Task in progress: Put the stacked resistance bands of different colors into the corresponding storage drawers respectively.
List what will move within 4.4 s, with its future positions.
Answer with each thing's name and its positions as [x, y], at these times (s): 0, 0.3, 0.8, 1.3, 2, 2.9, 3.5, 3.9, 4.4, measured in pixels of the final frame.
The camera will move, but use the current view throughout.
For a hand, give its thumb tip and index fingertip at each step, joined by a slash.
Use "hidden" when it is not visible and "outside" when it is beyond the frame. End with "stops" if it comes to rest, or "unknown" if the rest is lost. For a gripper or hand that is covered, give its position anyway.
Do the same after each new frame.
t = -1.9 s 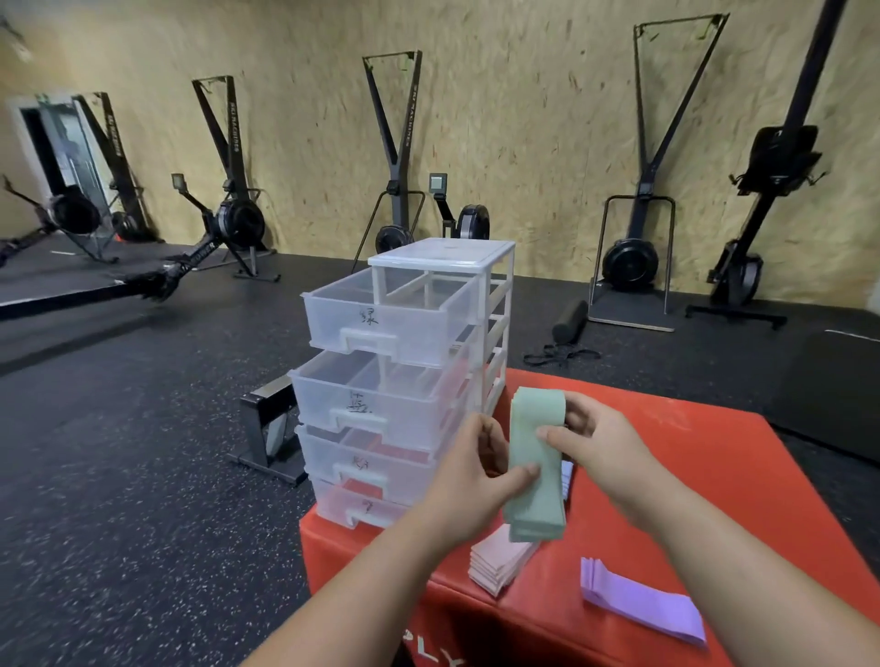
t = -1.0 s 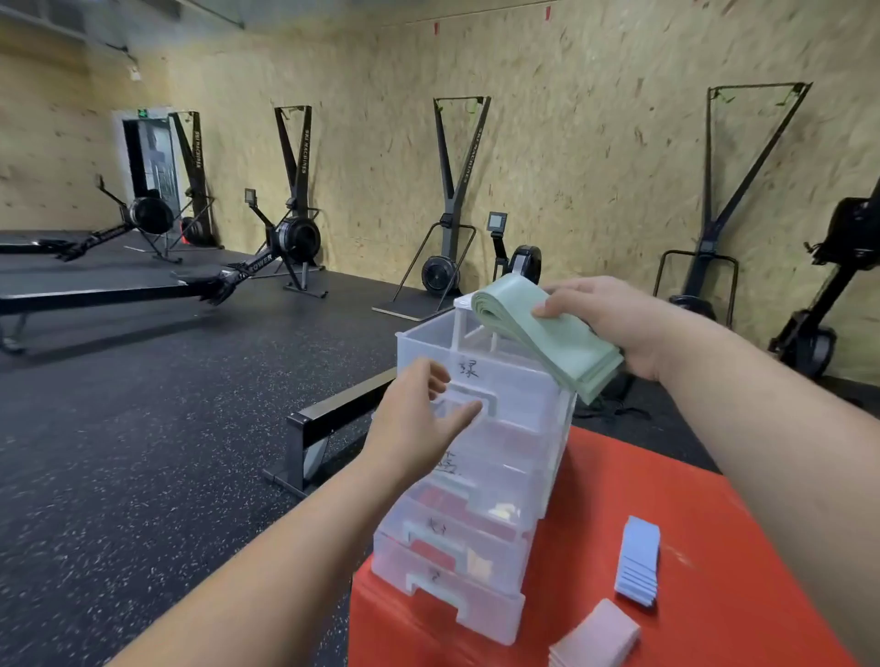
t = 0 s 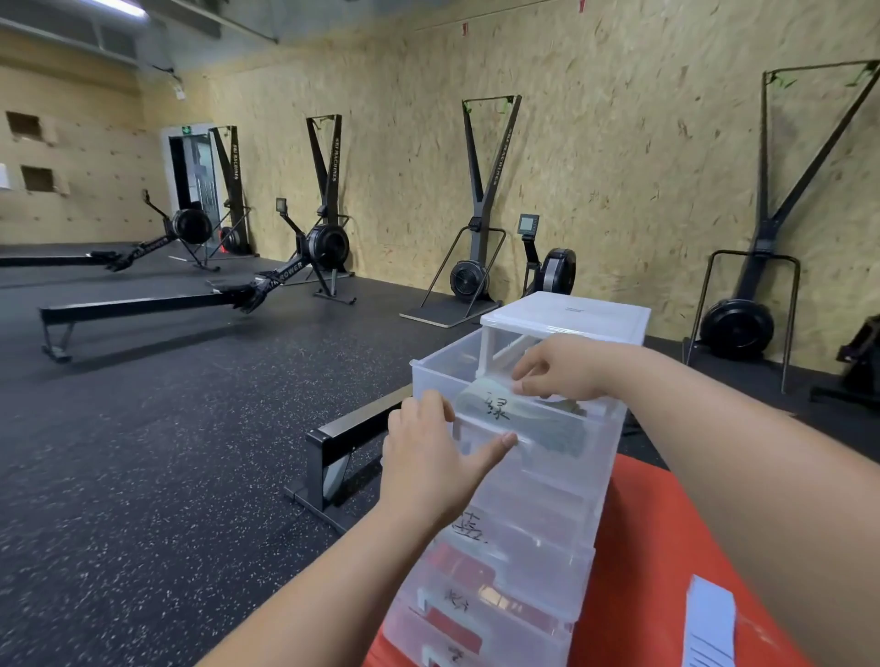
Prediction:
stack of green resistance bands: [523, 411] [536, 385] stops
stack of blue resistance bands: [710, 626] [710, 626] [710, 626] [710, 626] [707, 641] [709, 644] [746, 618] [772, 650] [644, 551]
clear drawer labelled 绿 (green): [512, 406] [521, 394] [538, 379] stops
left hand: [513, 434]/[453, 425] [524, 420]/[466, 414] [553, 404]/[503, 392] [807, 612]/[780, 562] outside/[687, 623] outside/[692, 628] [721, 631]/[703, 609] [787, 666]/[745, 645] [621, 570]/[580, 574]
right hand: [512, 385]/[513, 383] [581, 342]/[572, 329] [726, 493]/[713, 470] [810, 635]/[798, 608] [720, 606]/[728, 576] [712, 632]/[717, 608] [757, 626]/[755, 581] [778, 620]/[743, 586] [632, 508]/[608, 471]

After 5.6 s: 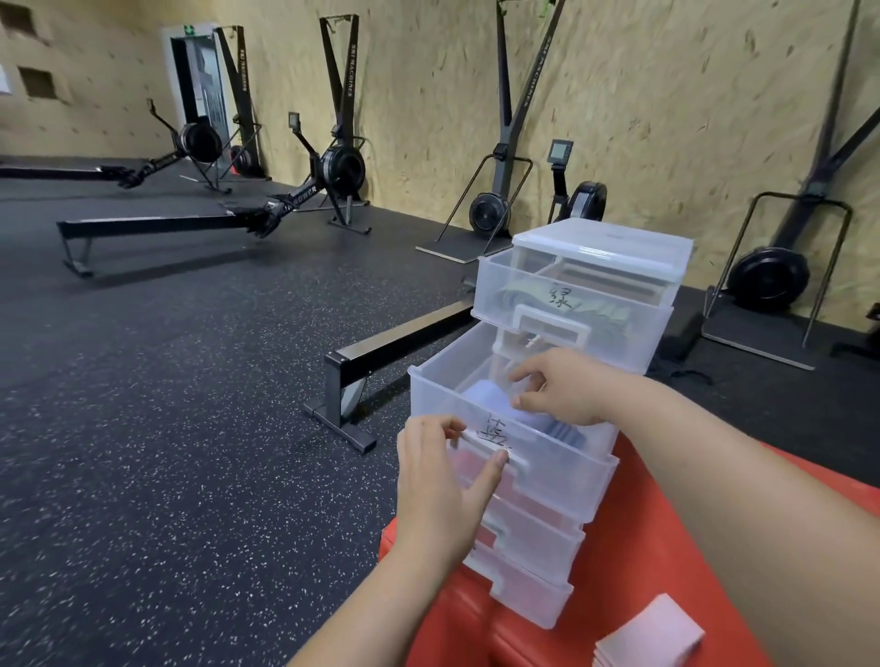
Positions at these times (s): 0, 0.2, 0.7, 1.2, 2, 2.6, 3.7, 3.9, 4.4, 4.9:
stack of blue resistance bands: [516, 417] [535, 395] stops
stack of pink resistance bands: [650, 637] [650, 637] [650, 637] [661, 650] [646, 634] [660, 606] [488, 456] [481, 459] [477, 475] [526, 462]
clear drawer labelled 蓝 (blue): [516, 424] [515, 414] [527, 391] [528, 383] stops
clear drawer labelled 粉 (pink): [523, 523] [523, 523] [523, 523] [523, 523] [523, 523] [523, 523] [489, 485] [490, 486] [488, 485] [502, 462]
left hand: [502, 452]/[465, 429] [507, 440]/[470, 420] [529, 414]/[495, 399] [695, 656]/[697, 616] [646, 666]/[631, 587] [678, 629]/[669, 613] [496, 510]/[449, 475] [498, 513]/[449, 476] [495, 516]/[447, 472] [506, 475]/[464, 438]
right hand: [512, 401]/[510, 378] [570, 372]/[560, 351] [738, 541]/[734, 524] [715, 642]/[713, 619] [683, 646]/[685, 618] [698, 599]/[661, 590] [477, 443]/[468, 447] [468, 448]/[461, 454] [493, 471]/[498, 477] [620, 502]/[604, 483]

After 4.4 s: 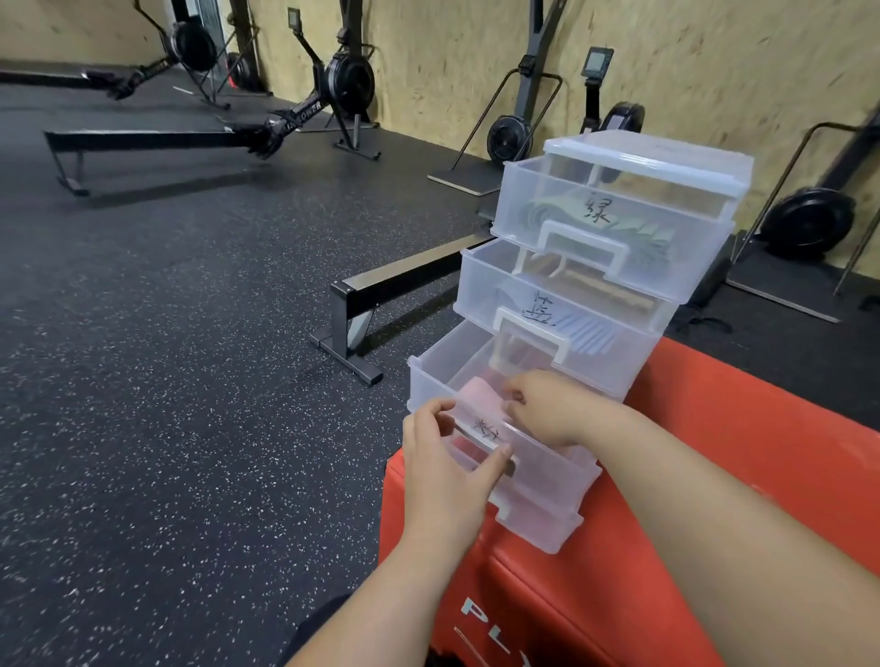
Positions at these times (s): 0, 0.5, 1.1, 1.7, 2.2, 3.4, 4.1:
stack of pink resistance bands: [488, 410] [534, 385] stops
stack of purple resistance bands: outside outside outside outside outside [524, 443] [484, 450]
clear drawer labelled 粉 (pink): [502, 419] [516, 397] [536, 381] stops
clear drawer with a small mark: [529, 512] [529, 512] [529, 512] [529, 512] [529, 512] [492, 465] [495, 461]
left hand: [508, 451]/[459, 404] [521, 411]/[477, 371] [601, 463]/[558, 413] outside/[761, 632] outside/[781, 637] [455, 448]/[462, 458] [433, 447]/[433, 445]
right hand: [507, 406]/[511, 412] [649, 443]/[634, 424] [774, 569]/[760, 546] outside outside [512, 424]/[510, 436] [493, 446]/[492, 426]

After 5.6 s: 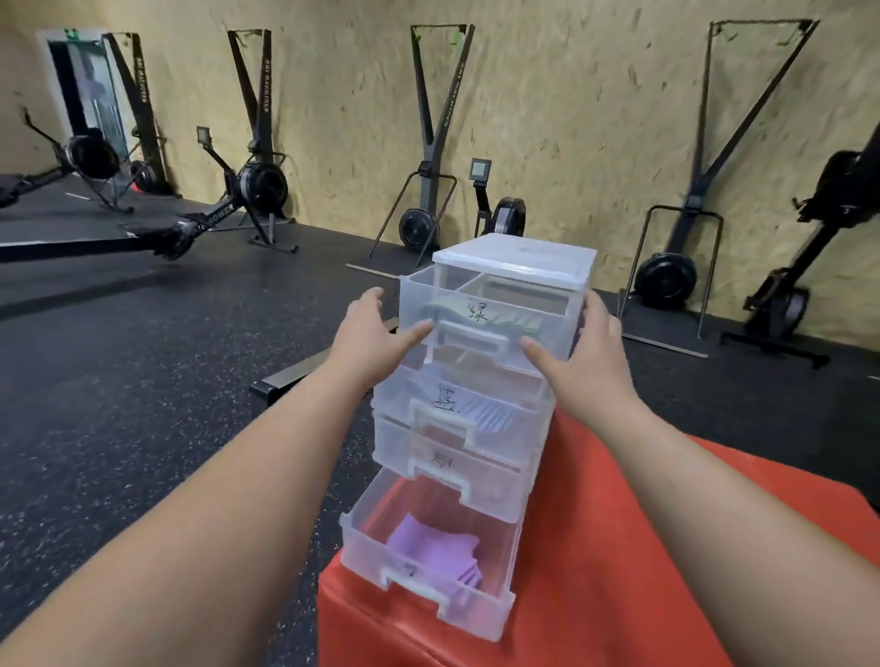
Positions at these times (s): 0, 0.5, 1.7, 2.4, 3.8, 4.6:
clear drawer labelled 绿 (green): [487, 316] [508, 303] stops
clear drawer labelled 蓝 (blue): [459, 402] [459, 402] [480, 373] [493, 356] stops
clear drawer with a small mark: [432, 547] [432, 547] [432, 547] [432, 547] [439, 537] [476, 468]
left hand: [431, 323]/[381, 289] [457, 299]/[452, 280] [432, 367]/[419, 323] [418, 386]/[413, 355] [368, 545]/[377, 465] [436, 444]/[432, 410]
right hand: [523, 340]/[581, 291] [532, 311]/[575, 290] [514, 392]/[556, 346] [527, 415]/[566, 384] [490, 602]/[520, 501] [509, 483]/[538, 445]

